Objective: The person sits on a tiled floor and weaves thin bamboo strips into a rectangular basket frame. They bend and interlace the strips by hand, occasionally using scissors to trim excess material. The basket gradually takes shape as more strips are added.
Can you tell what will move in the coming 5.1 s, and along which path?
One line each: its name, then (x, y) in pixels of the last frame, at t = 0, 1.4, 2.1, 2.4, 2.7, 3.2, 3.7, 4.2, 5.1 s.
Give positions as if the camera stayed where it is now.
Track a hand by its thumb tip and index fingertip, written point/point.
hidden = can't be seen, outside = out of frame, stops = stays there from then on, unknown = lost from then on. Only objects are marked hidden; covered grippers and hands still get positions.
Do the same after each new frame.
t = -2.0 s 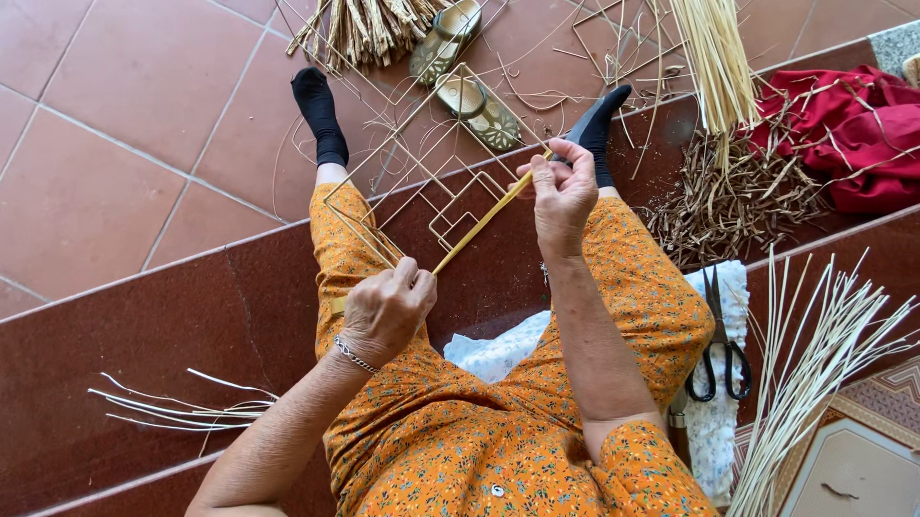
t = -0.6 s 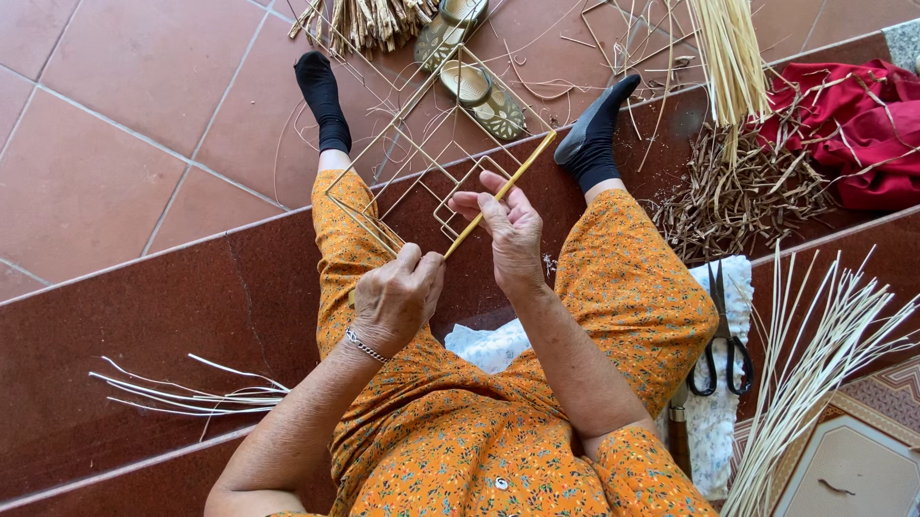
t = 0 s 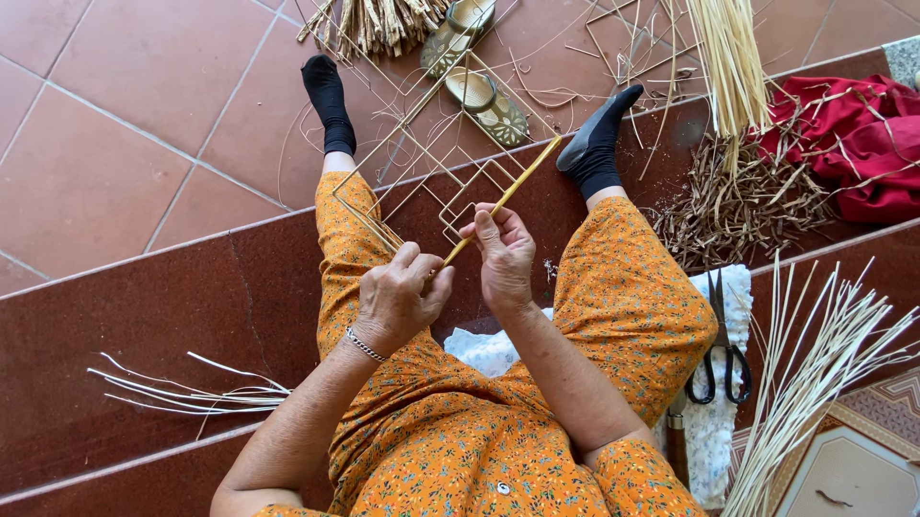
rectangular wire basket frame: (443, 161) (467, 144) (471, 140) (476, 150) stops
roll of yellow tape: hidden (502, 289) (469, 273) (486, 268) (432, 271) (407, 267) (385, 264) (365, 260) hidden
left hand: (448, 268)/(437, 270) (496, 325)/(499, 311) (499, 310)/(479, 297) (495, 286)/(484, 276) (450, 271)/(446, 274) (430, 263)/(399, 263) (429, 261)/(427, 247) (444, 253)/(434, 255) (485, 275)/(476, 273)
right hand: (482, 216)/(480, 208) (519, 209)/(502, 233) (526, 235)/(507, 223) (542, 242)/(535, 232) (545, 247)/(542, 235) (546, 248)/(544, 235) (546, 246)/(547, 227) (516, 251)/(525, 242) (563, 230)/(545, 227)

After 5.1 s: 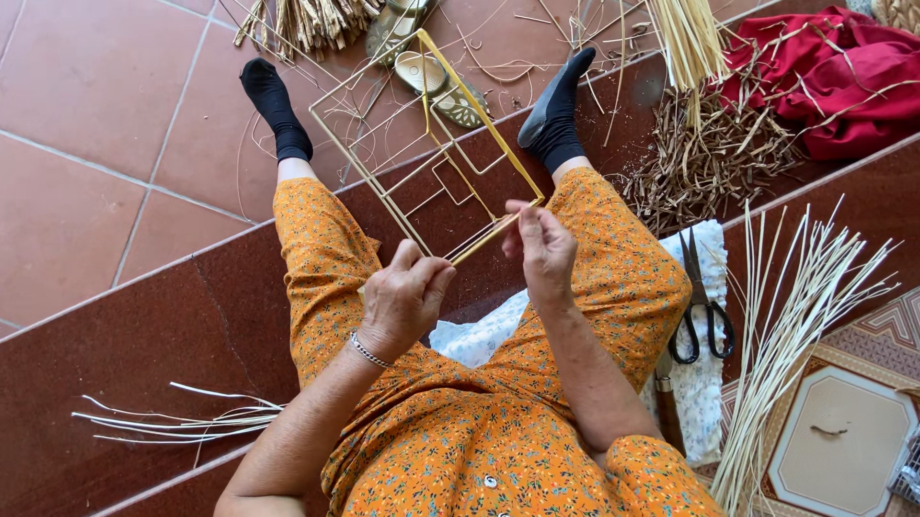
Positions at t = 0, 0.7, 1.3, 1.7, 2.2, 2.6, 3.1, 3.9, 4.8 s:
rectangular wire basket frame: (428, 151) (426, 153) (422, 158) (443, 150) (438, 149) (441, 152) (463, 175) (480, 183) (462, 164)
roll of yellow tape: hidden (377, 288) (381, 293) (458, 284) (468, 291) (437, 271) (469, 269) (337, 251) hidden
left hand: (453, 271)/(444, 270) (464, 270)/(451, 268) (468, 271)/(457, 270) (471, 298)/(451, 251) (476, 326)/(464, 321) (472, 316)/(441, 312) (479, 283)/(465, 279) (368, 252)/(346, 249) (404, 253)/(387, 252)
right hand: (527, 215)/(510, 214) (471, 245)/(450, 251) (492, 230)/(463, 244) (502, 234)/(480, 255) (513, 223)/(488, 248) (509, 235)/(492, 248) (547, 253)/(540, 242) (564, 255)/(561, 246) (569, 198)/(582, 190)

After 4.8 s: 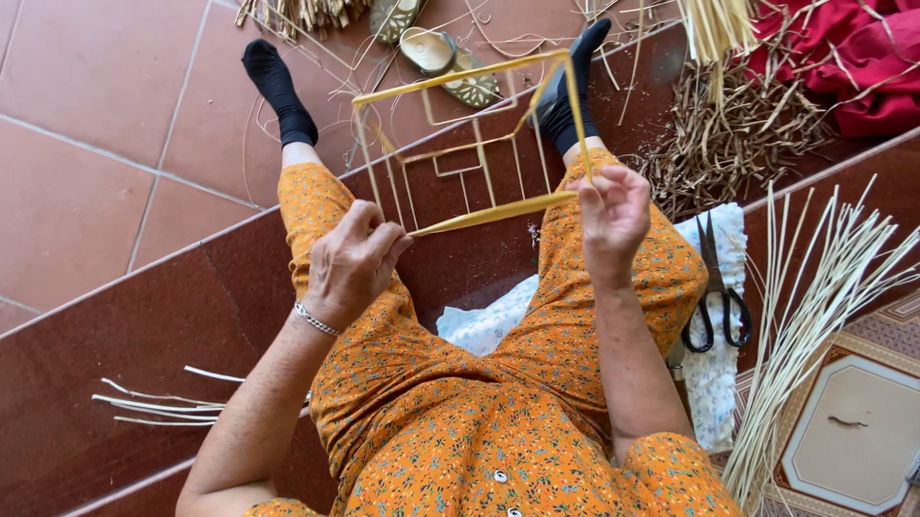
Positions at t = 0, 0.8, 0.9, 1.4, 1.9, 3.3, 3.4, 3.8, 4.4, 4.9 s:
left hand: (413, 240)/(396, 240) (423, 257)/(410, 252) (427, 257)/(415, 252) (443, 258)/(432, 252) (445, 259)/(428, 258) (446, 253)/(439, 244) (445, 255)/(443, 241) (444, 253)/(434, 248) (445, 259)/(439, 246) (440, 253)/(435, 244)
right hand: (586, 180)/(600, 171) (554, 164)/(557, 157) (564, 157)/(568, 148) (567, 185)/(543, 185) (590, 143)/(570, 145) (493, 213)/(471, 212) (488, 217)/(466, 216) (452, 243)/(429, 238) (520, 189)/(505, 192) (518, 192)/(516, 178)

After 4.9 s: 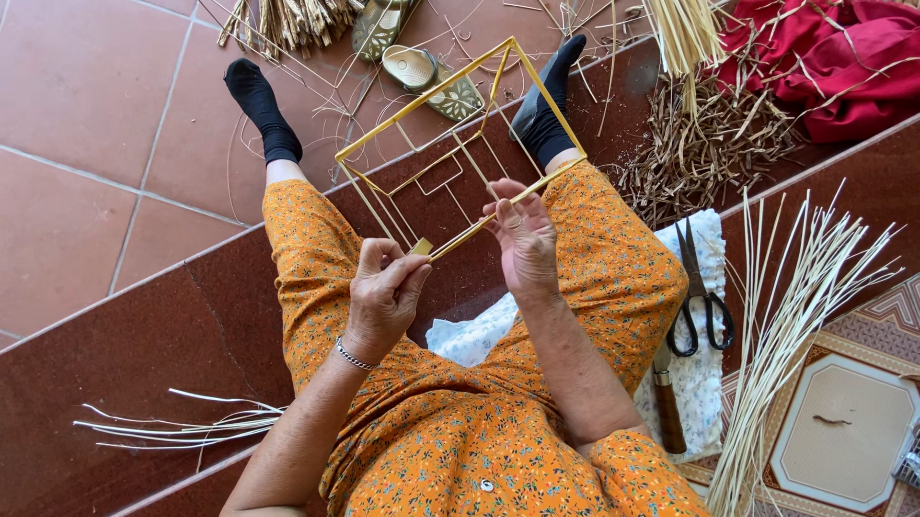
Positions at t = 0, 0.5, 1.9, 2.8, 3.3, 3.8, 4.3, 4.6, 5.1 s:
rectangular wire basket frame: (460, 151) (460, 152) (469, 168) (470, 169) (469, 172) (459, 169) (464, 169) (462, 169) (449, 141)
roll of yellow tape: (418, 251) (420, 249) (421, 259) (419, 258) (423, 259) (402, 281) (382, 297) (391, 295) (376, 273)
left hand: (430, 266)/(425, 257) (427, 266)/(422, 257) (441, 270)/(426, 271) (440, 269)/(427, 262) (442, 270)/(423, 270) (434, 289)/(395, 232) (379, 298)/(377, 286) (395, 284)/(392, 277) (390, 267)/(400, 273)
right hand: (505, 204)/(503, 191) (510, 201)/(503, 206) (553, 84)/(561, 107) (404, 128)/(410, 129) (388, 133)/(392, 133) (414, 274)/(415, 266) (416, 272)/(427, 270) (414, 272)/(422, 267) (462, 186)/(459, 196)

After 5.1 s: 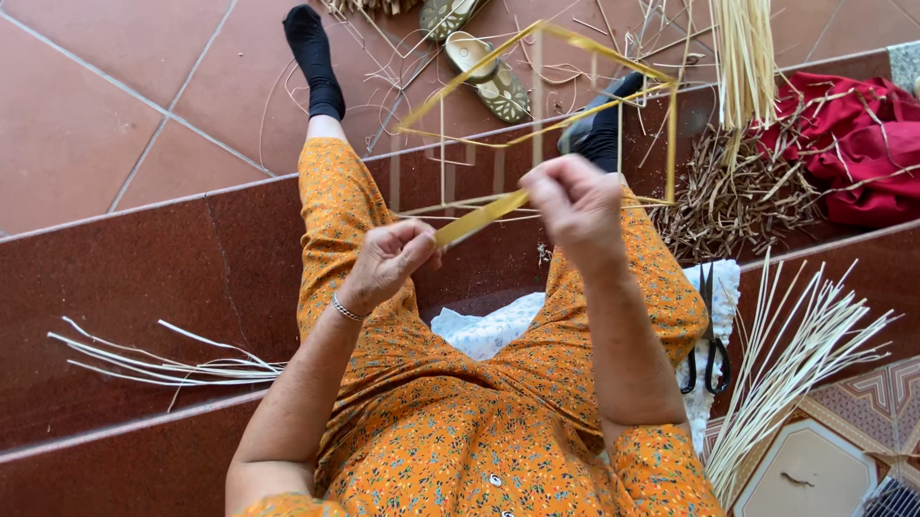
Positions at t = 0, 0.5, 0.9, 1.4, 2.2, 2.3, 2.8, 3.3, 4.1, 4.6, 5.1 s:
rectangular wire basket frame: (535, 129) (464, 148) (466, 152) (474, 158) (468, 154) (470, 155) (487, 142) stops
roll of yellow tape: (420, 244) (492, 222) (443, 220) (350, 224) (294, 221) (288, 220) (353, 259) stops
left hand: (436, 241)/(441, 250) (502, 216)/(511, 221) (461, 207)/(461, 219) (336, 208)/(335, 216) (351, 212)/(340, 200) (354, 211)/(351, 211) (427, 250)/(418, 256) stops
right hand: (534, 177)/(528, 186) (588, 190)/(587, 202) (580, 197)/(579, 203) (579, 199)/(578, 201) (578, 199)/(584, 194) (583, 192)/(592, 191) (583, 142)/(593, 142) (585, 131)/(579, 130) (533, 173)/(534, 164) (556, 152)/(549, 149) (588, 132)/(582, 130)

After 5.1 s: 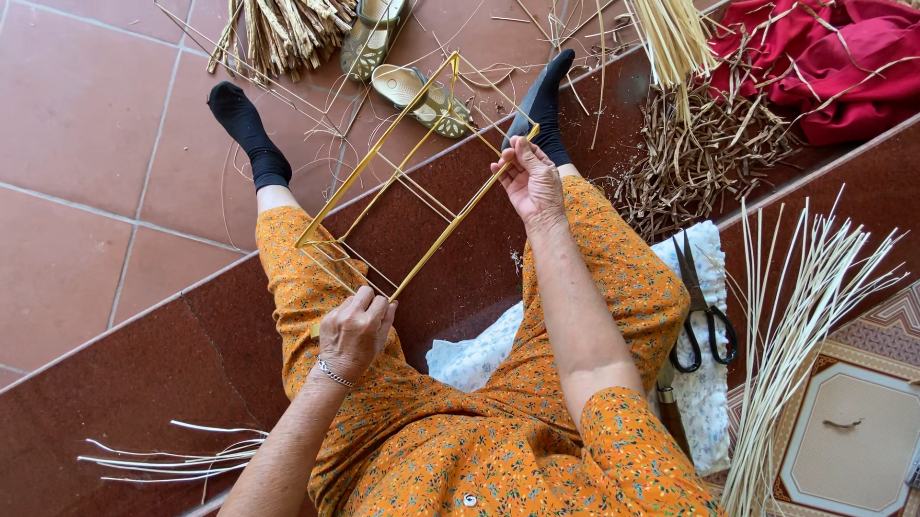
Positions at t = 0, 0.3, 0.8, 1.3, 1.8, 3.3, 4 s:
right hand: (523, 140)/(517, 140) (535, 134)/(521, 134) (508, 161)/(499, 167) (454, 224)/(461, 226) (442, 237)/(442, 233) (430, 253)/(428, 243) (455, 220)/(450, 227)

